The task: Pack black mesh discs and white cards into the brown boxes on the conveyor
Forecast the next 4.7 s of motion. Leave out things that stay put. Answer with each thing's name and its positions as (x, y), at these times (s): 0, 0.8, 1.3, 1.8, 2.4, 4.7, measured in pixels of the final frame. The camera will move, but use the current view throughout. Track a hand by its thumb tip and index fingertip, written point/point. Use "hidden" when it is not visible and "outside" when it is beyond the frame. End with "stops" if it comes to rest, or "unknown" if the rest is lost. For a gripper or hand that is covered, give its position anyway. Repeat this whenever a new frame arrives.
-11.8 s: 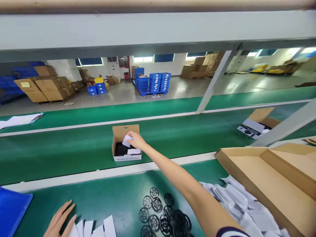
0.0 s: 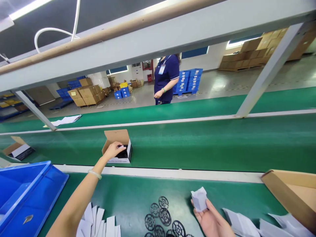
white card with black mesh disc: (121, 148) (146, 163) stops
white paper packet: (199, 199) (139, 149) (133, 152) (142, 152) (154, 153) (154, 153)
left hand: (124, 146)/(122, 146) (132, 178)/(132, 163) unknown
right hand: (204, 198)/(199, 193) (139, 149)/(140, 144) (136, 151)/(133, 153) unknown

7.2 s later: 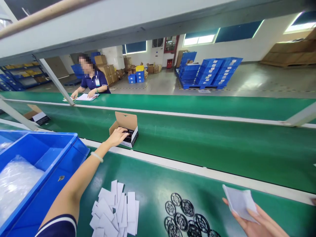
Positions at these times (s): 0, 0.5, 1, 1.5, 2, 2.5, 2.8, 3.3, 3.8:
white paper packet: hidden (139, 132) (133, 135) (172, 147) stops
white card: hidden hidden hidden hidden hidden (183, 210) (217, 228) (212, 230) (185, 219)
black mesh disc: hidden hidden hidden hidden hidden hidden hidden (168, 203) (171, 212)
left hand: (127, 134)/(129, 136) (111, 159)/(114, 155) (112, 159)/(114, 155) (112, 159)/(113, 155) (119, 174)/(121, 171) (156, 206)/(159, 195) (163, 212)/(174, 209) (164, 209)/(170, 205) (170, 210)/(173, 209)

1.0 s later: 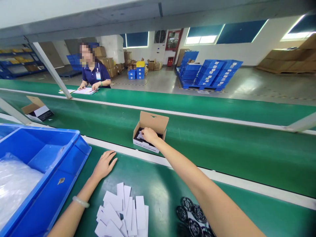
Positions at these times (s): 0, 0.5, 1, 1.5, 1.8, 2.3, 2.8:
white paper packet: (141, 135) (189, 150) stops
white card: hidden hidden hidden (204, 221) outside outside (208, 232)
black mesh disc: hidden hidden hidden hidden hidden (179, 209) (189, 223)
left hand: (116, 159)/(118, 154) (116, 159)/(116, 154) (126, 177)/(129, 173) (169, 213)/(171, 201) (174, 218)/(186, 215) (175, 215)/(181, 210) (188, 220)/(191, 220)
right hand: (141, 133)/(142, 134) outside/(134, 200) (145, 225)/(136, 209) (207, 230)/(193, 217) outside/(222, 233) outside/(216, 234) outside/(204, 224)

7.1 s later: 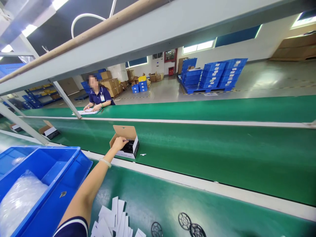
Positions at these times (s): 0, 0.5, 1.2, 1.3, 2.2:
white card: (125, 142) (137, 149) stops
white paper packet: hidden (205, 181) (139, 145) (141, 146) (160, 152)
left hand: (128, 141)/(127, 143) (122, 159)/(124, 155) (102, 186)/(104, 180) (101, 185)/(103, 180) (102, 191)/(108, 190)

